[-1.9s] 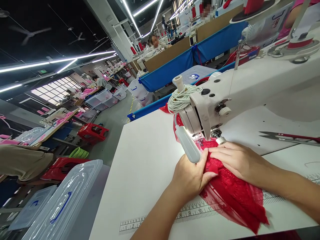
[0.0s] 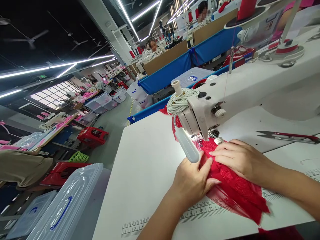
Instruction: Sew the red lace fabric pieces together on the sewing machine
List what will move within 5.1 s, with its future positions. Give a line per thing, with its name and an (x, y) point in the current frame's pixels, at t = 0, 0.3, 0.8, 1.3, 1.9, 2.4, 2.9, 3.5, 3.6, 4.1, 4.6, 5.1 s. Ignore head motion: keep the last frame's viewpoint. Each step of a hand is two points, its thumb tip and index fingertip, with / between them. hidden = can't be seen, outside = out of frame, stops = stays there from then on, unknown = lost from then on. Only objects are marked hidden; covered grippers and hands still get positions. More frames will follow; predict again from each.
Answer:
red lace fabric garment: (229, 181) (229, 182) (228, 181) (222, 176) (225, 176) (226, 176) (223, 173) (221, 171) (222, 171) (220, 169) (220, 170) (225, 170)
left hand: (226, 183)/(212, 158) (230, 189)/(212, 159) (226, 184)/(210, 159) (218, 177)/(206, 153) (223, 182)/(209, 157) (228, 184)/(210, 156) (218, 175)/(205, 154) (212, 170)/(203, 153) (197, 152)/(196, 153) (185, 141)/(186, 139) (206, 178)/(207, 187) (220, 179)/(213, 185)
right hand: (221, 159)/(213, 163) (221, 160)/(216, 164) (224, 156)/(215, 162) (217, 156)/(209, 156) (219, 159)/(210, 161) (223, 156)/(213, 160) (222, 152)/(211, 157) (221, 151)/(207, 152) (223, 151)/(206, 151) (225, 149)/(208, 153) (223, 155)/(213, 158) (220, 161)/(214, 161)

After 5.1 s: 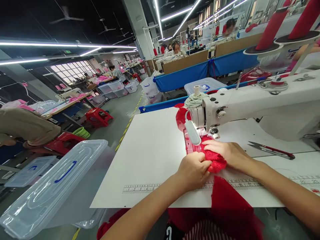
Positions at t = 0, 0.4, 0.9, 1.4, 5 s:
red lace fabric garment: (214, 161) (214, 161) (212, 157) (213, 155) (216, 155)
left hand: (209, 166)/(202, 170) (199, 153)/(202, 158) (202, 139)/(198, 146) (202, 144)/(201, 151) (205, 152)/(202, 149)
right hand: (212, 154)/(207, 154) (211, 152)/(211, 156) (217, 144)/(217, 142) unknown

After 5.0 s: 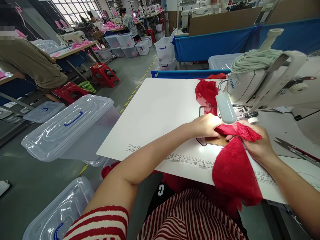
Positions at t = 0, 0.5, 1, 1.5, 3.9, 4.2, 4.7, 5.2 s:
red lace fabric garment: (235, 141) (235, 140) (230, 147) stops
left hand: (219, 135)/(217, 132) (219, 131)/(214, 133) (209, 133)/(207, 138) (227, 152)/(219, 136) (229, 154)/(220, 130) (228, 152)/(220, 132) (230, 156)/(220, 132) (226, 151)/(220, 130)

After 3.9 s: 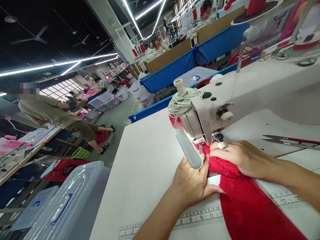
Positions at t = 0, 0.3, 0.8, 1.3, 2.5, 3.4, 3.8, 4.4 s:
red lace fabric garment: (230, 173) (231, 175) (230, 175) (230, 174) (233, 179) (231, 179) (231, 180) (223, 170)
left hand: (230, 195)/(209, 157) (229, 190)/(211, 159) (235, 195)/(211, 160) (228, 185)/(209, 158) (217, 169)/(209, 169) (214, 164)/(211, 170) (207, 164)/(206, 174) (209, 167)/(211, 169)
right hand: (219, 156)/(217, 163) (219, 156)/(225, 165) (221, 154)/(225, 162) (218, 155)/(221, 160) (220, 158)/(222, 166) (221, 159)/(222, 168) (226, 163)/(223, 170) (221, 163)/(212, 164)

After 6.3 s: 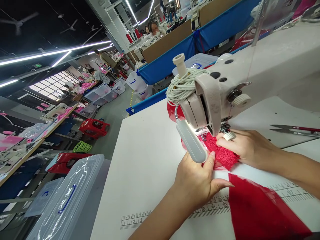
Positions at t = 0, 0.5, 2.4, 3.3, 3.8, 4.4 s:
red lace fabric garment: (225, 159) (223, 156) (231, 169) (228, 176) (230, 177) (229, 180)
left hand: (238, 188)/(213, 152) (232, 177)/(211, 148) (199, 147)/(207, 150) (208, 152)/(210, 164) (209, 155)/(213, 158) (205, 158)/(208, 166)
right hand: (227, 144)/(230, 153) (227, 144)/(223, 149) unknown

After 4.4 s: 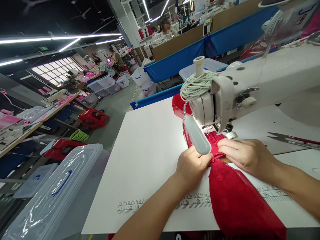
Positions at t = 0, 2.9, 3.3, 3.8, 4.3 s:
red lace fabric garment: (225, 177) (228, 176) (230, 178) (231, 181) (230, 182)
left hand: (205, 155)/(206, 163) (235, 179)/(213, 144) (242, 187)/(215, 145) (236, 180)/(212, 144) (229, 175)/(208, 146)
right hand: (223, 150)/(224, 157) (220, 146)/(213, 147) (227, 149)/(210, 149) unknown

